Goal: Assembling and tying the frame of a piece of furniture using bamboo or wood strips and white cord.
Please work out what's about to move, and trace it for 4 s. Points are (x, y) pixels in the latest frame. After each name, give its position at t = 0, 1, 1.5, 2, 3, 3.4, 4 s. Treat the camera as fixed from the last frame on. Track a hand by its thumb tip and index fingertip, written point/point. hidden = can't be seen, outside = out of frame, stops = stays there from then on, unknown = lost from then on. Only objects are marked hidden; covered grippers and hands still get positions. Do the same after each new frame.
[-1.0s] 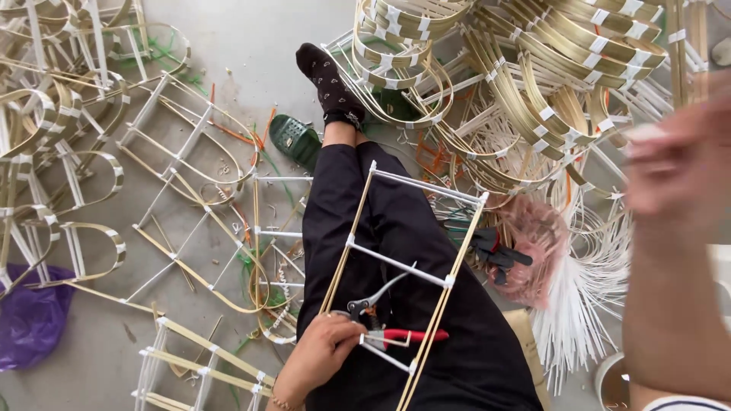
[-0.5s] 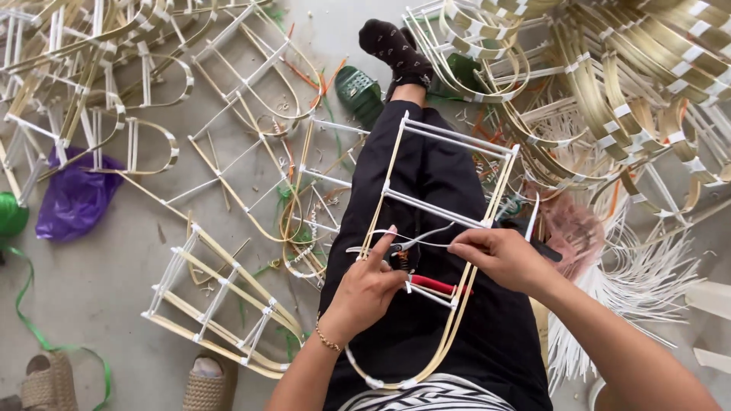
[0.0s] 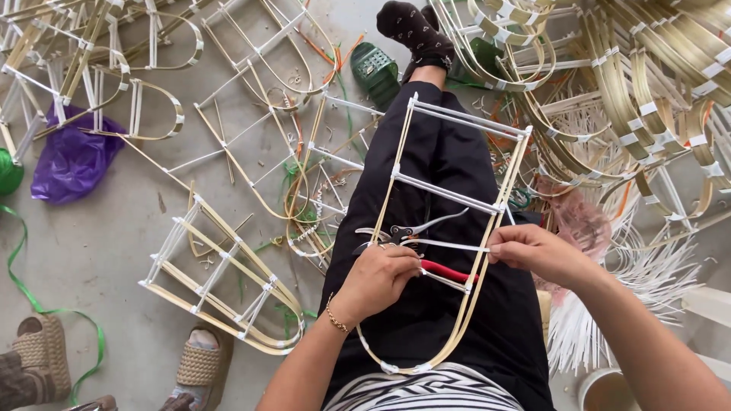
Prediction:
white tying strip: (445, 244) (447, 246) hidden hidden (474, 235) (459, 248) hidden
left hand: (417, 275)/(418, 270) (417, 276)/(417, 272) (419, 279)/(419, 272) (420, 279)/(419, 272) (419, 276)/(422, 273) (421, 272)/(433, 262) (425, 275)/(425, 267)
right hand: (495, 251)/(493, 260) (467, 257)/(453, 243) (440, 276)/(437, 267) (439, 278)/(436, 272) (431, 283)/(427, 272) (437, 293)/(426, 279) (438, 270)/(436, 261)

